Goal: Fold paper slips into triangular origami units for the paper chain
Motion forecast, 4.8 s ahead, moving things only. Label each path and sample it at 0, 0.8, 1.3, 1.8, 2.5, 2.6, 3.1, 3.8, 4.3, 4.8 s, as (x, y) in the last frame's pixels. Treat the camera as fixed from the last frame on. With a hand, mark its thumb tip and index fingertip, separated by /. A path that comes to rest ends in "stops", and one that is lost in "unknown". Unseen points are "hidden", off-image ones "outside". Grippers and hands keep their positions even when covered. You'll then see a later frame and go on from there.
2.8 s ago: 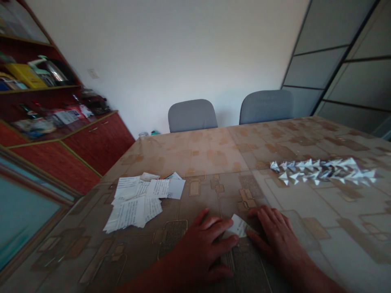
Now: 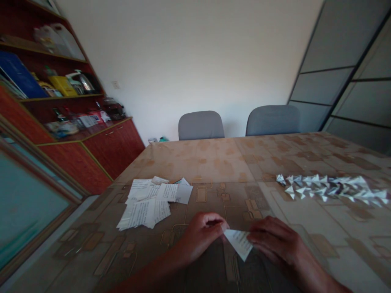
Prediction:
small printed paper slip: (240, 242) (240, 238) (240, 251) (242, 244) (237, 237) stops
left hand: (228, 226)/(230, 233) (227, 241)/(232, 217) (224, 247)/(234, 216) (243, 273)/(231, 259) (251, 284)/(247, 264) (251, 291)/(251, 274) (248, 291)/(247, 270) outside/(255, 272) (251, 290)/(256, 271) (249, 286)/(253, 270)
right hand: (254, 241)/(248, 240) (259, 243)/(250, 244) (254, 245)/(247, 249) (253, 251)/(252, 256) (244, 235)/(251, 244) (244, 236)/(251, 244) (242, 235)/(251, 245) (242, 234)/(252, 245) (258, 235)/(258, 223) (254, 238)/(249, 220)

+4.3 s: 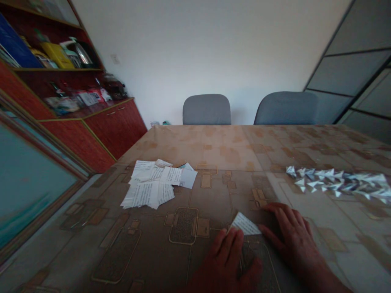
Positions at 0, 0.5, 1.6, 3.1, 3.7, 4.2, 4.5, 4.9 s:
small printed paper slip: (244, 225) (243, 225) (241, 226) (246, 229) (248, 230) (249, 234) (249, 237) (241, 228)
left hand: (252, 272)/(260, 257) (251, 269)/(256, 256) (245, 277)/(232, 247) (239, 229)/(241, 232) (222, 216)/(228, 221) (238, 225)/(241, 231) (235, 227)/(238, 233) (226, 217)/(225, 220)
right hand: (263, 223)/(263, 212) (258, 226)/(254, 209) (256, 246)/(254, 244) (252, 229)/(252, 236) (260, 223)/(263, 234) (255, 227)/(255, 235) (263, 225)/(264, 236) (264, 230)/(256, 220)

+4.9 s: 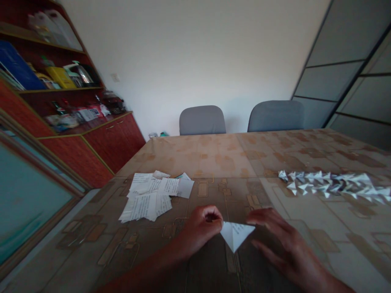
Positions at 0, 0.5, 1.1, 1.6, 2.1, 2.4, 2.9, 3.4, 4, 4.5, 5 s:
small printed paper slip: (236, 234) (240, 241) (241, 239) (245, 250) (243, 241) (244, 240) (241, 236) (242, 236) (242, 236) (245, 237) (242, 238)
left hand: (221, 224)/(221, 227) (229, 224)/(228, 232) (230, 234)/(236, 234) (239, 251)/(235, 251) (239, 251)/(237, 254) (242, 259)/(244, 247) (253, 292)/(247, 257) (244, 276)/(248, 255) (245, 274)/(248, 253) (245, 272)/(248, 248) outside/(237, 248)
right hand: (258, 235)/(250, 225) (252, 235)/(246, 236) (254, 237)/(248, 235) (254, 251)/(252, 256) (250, 246)/(255, 256) (249, 237)/(255, 246) (251, 236)/(253, 242) (251, 234)/(255, 239) (251, 233)/(255, 238) (260, 240)/(261, 247) (254, 248)/(264, 262)

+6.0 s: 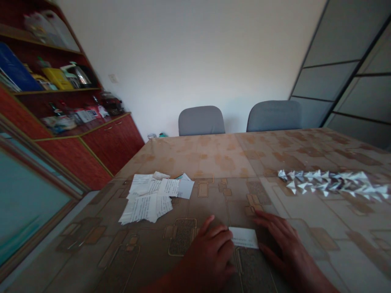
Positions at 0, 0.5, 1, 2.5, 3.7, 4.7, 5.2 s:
small printed paper slip: (244, 238) (243, 234) (243, 234) (249, 240) (253, 240) (253, 236) (249, 239)
left hand: (240, 268)/(236, 249) (237, 236)/(231, 243) (244, 244)/(234, 241) (233, 237)/(239, 245) (243, 232)/(241, 238) (240, 235)/(248, 218) (240, 237)/(234, 242)
right hand: (263, 240)/(255, 224) (247, 239)/(247, 243) (252, 233)/(251, 241) (258, 225)/(257, 229) (259, 226)/(262, 243) (259, 241)/(249, 218) (258, 237)/(246, 218)

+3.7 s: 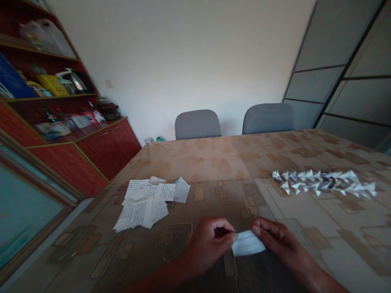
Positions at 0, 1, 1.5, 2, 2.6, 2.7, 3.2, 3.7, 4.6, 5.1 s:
small printed paper slip: (247, 243) (248, 238) (244, 242) (244, 242) (241, 240) (243, 238) (240, 239) stops
left hand: (237, 235)/(236, 241) (235, 237)/(242, 221) (235, 240)/(230, 245) (240, 257)/(234, 253) (231, 243)/(235, 241) (238, 253)/(240, 246) (250, 284)/(242, 251) (247, 286)/(241, 254) (246, 280)/(244, 255) (249, 287)/(242, 255)
right hand: (252, 227)/(257, 245) (254, 243)/(244, 221) (253, 239)/(241, 220) (262, 246)/(248, 247) (248, 233)/(255, 243) (249, 234)/(254, 242) (248, 236)/(255, 243) (249, 236)/(256, 242) (249, 233)/(255, 238) (250, 239)/(246, 214)

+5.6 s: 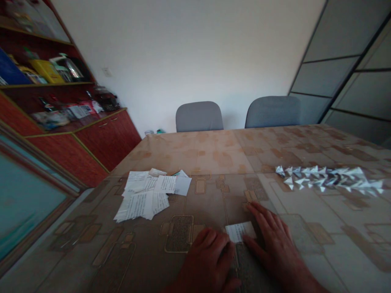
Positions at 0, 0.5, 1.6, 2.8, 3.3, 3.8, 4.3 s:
small printed paper slip: (240, 232) (239, 233) (232, 223) (257, 216) (243, 230) (243, 237) (243, 242)
left hand: (243, 282)/(235, 251) (236, 268)/(235, 246) (226, 227)/(221, 239) (214, 217)/(220, 221) (232, 230)/(230, 235) (232, 232)/(233, 237) (236, 241)/(242, 247)
right hand: (251, 232)/(248, 207) (248, 232)/(244, 227) (260, 227)/(260, 232) (261, 222)/(266, 233) (253, 235)/(256, 245) (254, 241)/(255, 248) (248, 244)/(248, 252)

